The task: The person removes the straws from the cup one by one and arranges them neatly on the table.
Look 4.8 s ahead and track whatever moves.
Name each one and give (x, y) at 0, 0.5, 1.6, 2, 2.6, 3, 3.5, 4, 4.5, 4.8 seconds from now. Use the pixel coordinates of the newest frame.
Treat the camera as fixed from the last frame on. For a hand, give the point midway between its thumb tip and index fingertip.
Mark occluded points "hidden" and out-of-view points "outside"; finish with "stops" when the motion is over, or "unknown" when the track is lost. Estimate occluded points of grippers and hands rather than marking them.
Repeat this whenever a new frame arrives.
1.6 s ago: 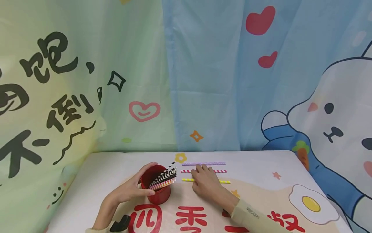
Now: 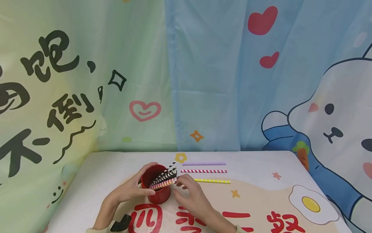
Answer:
pink and white striped straw: (163, 183) (163, 183) (165, 182) (167, 180) (175, 177) (182, 174) (189, 172) (196, 175) (198, 179) (199, 185)
right hand: (177, 185) (172, 181) (173, 180) (176, 178) (183, 175) (192, 170) (200, 169) (201, 170) (197, 177) (195, 183)

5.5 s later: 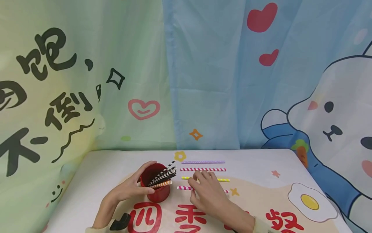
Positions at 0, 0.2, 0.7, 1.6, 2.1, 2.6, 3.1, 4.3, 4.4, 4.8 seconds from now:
right hand: (196, 186) (197, 184) (196, 182) (196, 184) (195, 184) (196, 185) (189, 185) (170, 183) stops

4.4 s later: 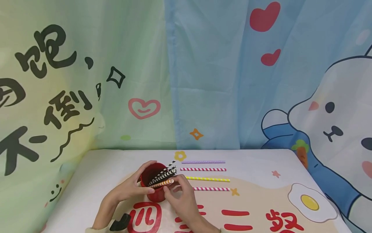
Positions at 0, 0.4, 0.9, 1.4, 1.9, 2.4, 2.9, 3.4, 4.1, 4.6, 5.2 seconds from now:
orange and white striped straw: (162, 184) (162, 184) (165, 182) (169, 180) (177, 178) (189, 178) (201, 180) (199, 193) (208, 201) stops
right hand: (170, 182) (169, 182) (172, 180) (179, 177) (189, 175) (202, 175) (210, 175) (199, 190) (199, 196) stops

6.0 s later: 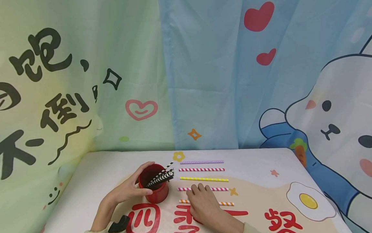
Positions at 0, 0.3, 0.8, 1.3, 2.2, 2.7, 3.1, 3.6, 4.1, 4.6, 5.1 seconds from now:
thick black and white striped straw: (160, 179) (160, 179) (160, 179) (160, 179) (161, 178) (161, 179) (161, 179) (165, 178) (175, 176) (197, 173) (204, 179)
right hand: (195, 197) (195, 196) (196, 198) (193, 190) (174, 172) (173, 174) (174, 175) (181, 175) (191, 173) (200, 175) (198, 176)

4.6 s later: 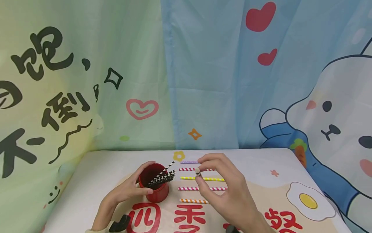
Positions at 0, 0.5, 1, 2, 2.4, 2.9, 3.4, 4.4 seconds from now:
thick black and white striped straw: (198, 173) (205, 179) (214, 189) (212, 216) stops
right hand: (202, 174) (199, 176) (197, 186) (191, 210) (190, 210) (189, 211) (189, 208) (185, 179)

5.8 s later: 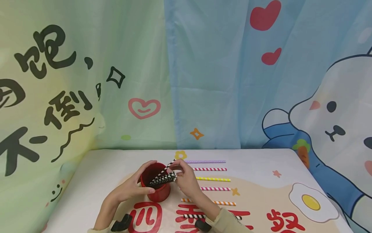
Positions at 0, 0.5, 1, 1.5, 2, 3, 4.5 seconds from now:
thin black and white striped straw: (163, 171) (163, 171) (163, 170) (164, 169) (170, 166) (186, 158) (209, 171)
right hand: (174, 167) (172, 166) (171, 166) (173, 164) (180, 161) (198, 155) (205, 170)

